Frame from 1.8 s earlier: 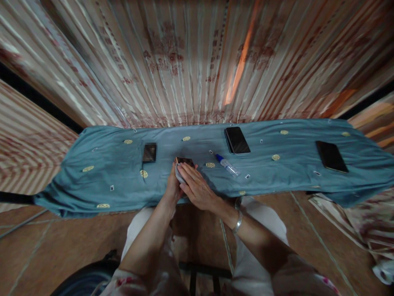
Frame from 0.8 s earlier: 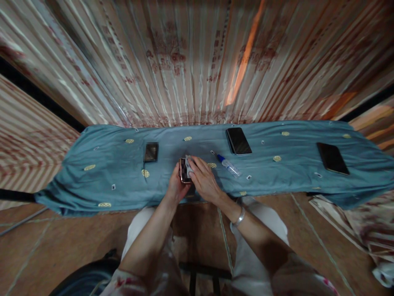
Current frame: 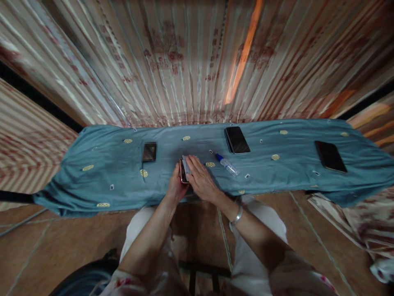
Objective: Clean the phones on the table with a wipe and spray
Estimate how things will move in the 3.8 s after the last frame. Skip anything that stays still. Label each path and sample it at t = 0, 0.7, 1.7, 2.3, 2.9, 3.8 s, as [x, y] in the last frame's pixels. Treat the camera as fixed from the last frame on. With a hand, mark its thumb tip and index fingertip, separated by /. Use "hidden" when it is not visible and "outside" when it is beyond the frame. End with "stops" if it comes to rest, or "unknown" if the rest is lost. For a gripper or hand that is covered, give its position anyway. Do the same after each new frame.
checkered flip phone: [183, 172] [179, 167] [195, 176] [189, 170] [182, 195] [194, 237]
white wipe: [185, 166] [187, 169] [189, 161] [194, 163] [192, 194] [202, 265]
left hand: [180, 163]/[188, 160] [171, 162]/[180, 157] [192, 162]/[197, 164] [178, 160]/[187, 157] [171, 188]/[179, 187] [184, 223]/[192, 229]
right hand: [188, 175]/[185, 159] [189, 176]/[187, 161] [194, 162]/[187, 158] [195, 162]/[190, 155] [194, 199]/[190, 184] [204, 271]/[194, 255]

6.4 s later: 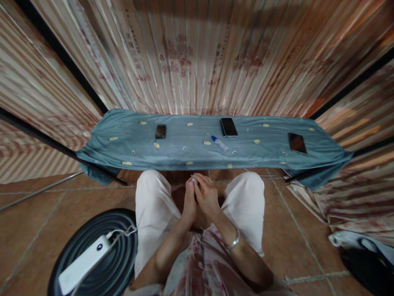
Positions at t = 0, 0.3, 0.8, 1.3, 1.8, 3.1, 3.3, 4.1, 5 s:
checkered flip phone: hidden [197, 197] [195, 189] [187, 175] [193, 174] [184, 141] [185, 142] [184, 141] [177, 142]
white wipe: [195, 181] [192, 184] [197, 179] [186, 182] [195, 165] [188, 145] [188, 147] [184, 146] [178, 143]
right hand: [195, 183]/[191, 175] [195, 182]/[188, 181] [199, 178]/[193, 171] [189, 193]/[184, 176] [197, 170]/[195, 156] [191, 146]/[187, 140] [189, 146]/[186, 142] [183, 147]/[183, 140] [178, 144]/[178, 138]

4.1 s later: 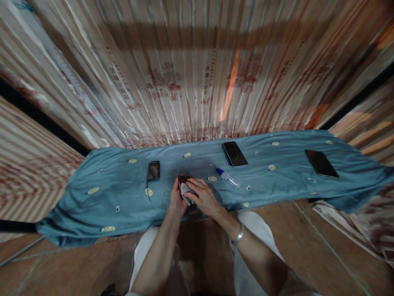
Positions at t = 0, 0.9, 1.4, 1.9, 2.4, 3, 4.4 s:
checkered flip phone: [185, 182] [176, 186] [172, 185] [178, 182] [185, 179] [190, 174] [189, 181]
white wipe: [185, 192] [178, 191] [175, 188] [182, 176] [185, 175] [193, 178] [193, 172]
left hand: [178, 179]/[182, 177] [171, 178]/[173, 179] [165, 177]/[169, 174] unknown
right hand: [184, 195]/[183, 183] [177, 193]/[176, 183] [173, 188]/[170, 181] [179, 174]/[181, 176] [181, 174]/[183, 167] [192, 166]/[188, 168] [199, 172]/[194, 168]

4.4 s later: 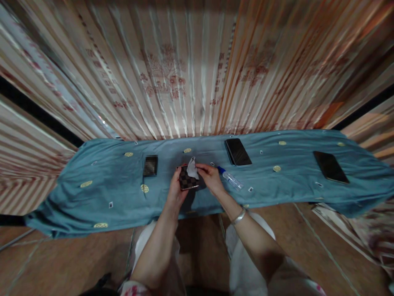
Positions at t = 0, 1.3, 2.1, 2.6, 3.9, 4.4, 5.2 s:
checkered flip phone: [188, 178] [185, 180] [185, 176] [186, 174] [196, 179] [202, 181] [193, 190]
white wipe: [192, 169] [190, 177] [190, 182] [188, 183] [205, 166] [210, 162] [189, 173]
left hand: [181, 168]/[186, 164] [179, 171]/[186, 166] [179, 169]/[184, 166] [180, 168]/[184, 168] [189, 174]/[197, 172] [194, 179]/[201, 175] [187, 180]/[192, 175]
right hand: [198, 169]/[193, 165] [195, 179]/[190, 173] [191, 186]/[187, 178] [189, 184]/[185, 174] [209, 162]/[203, 161] [212, 157]/[209, 165] [188, 186]/[189, 166]

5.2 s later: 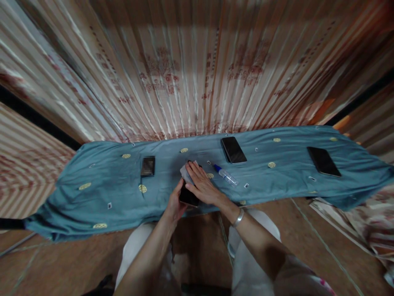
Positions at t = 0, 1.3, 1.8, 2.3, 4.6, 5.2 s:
checkered flip phone: [190, 188] [194, 182] [191, 183] [191, 183] [176, 175] [176, 171]
white wipe: [186, 173] [186, 174] [191, 167] [183, 173] [175, 187] [181, 181]
left hand: [184, 180]/[189, 174] [189, 178]/[193, 172] [184, 176]/[191, 170] [184, 176]/[189, 169] [161, 171]/[175, 166] [166, 171]/[174, 166]
right hand: [185, 185]/[185, 165] [185, 186]/[183, 168] [190, 175]/[189, 160] [182, 185]/[178, 171] [176, 211]/[171, 188] [183, 191]/[180, 175]

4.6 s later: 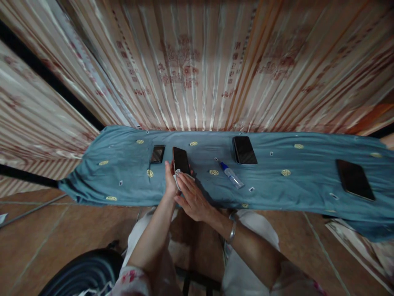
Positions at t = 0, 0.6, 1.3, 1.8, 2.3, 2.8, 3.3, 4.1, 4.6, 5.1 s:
checkered flip phone: [181, 165] [182, 162] [192, 165] [195, 180] [197, 180] [197, 173] [193, 169] [184, 165] [185, 166] [189, 170]
white wipe: [178, 177] [185, 172] [184, 177] [190, 163] [195, 157] [203, 155] [195, 164] [191, 179] [189, 182] [183, 182]
left hand: [167, 160]/[182, 157] [172, 161]/[180, 157] [176, 166]/[190, 164] [187, 166]/[197, 164] [194, 172]/[196, 165] [194, 170]/[195, 162] [188, 164]/[189, 156] [177, 164]/[182, 160] [180, 165]/[184, 163] unknown
right hand: [175, 198]/[174, 177] [185, 182]/[185, 167] [178, 189]/[179, 172] [188, 170]/[188, 158] [194, 161]/[194, 151] [207, 151]/[203, 149] [198, 162]/[196, 154] [197, 178]/[190, 169] [192, 180]/[188, 172] [187, 180]/[182, 172]

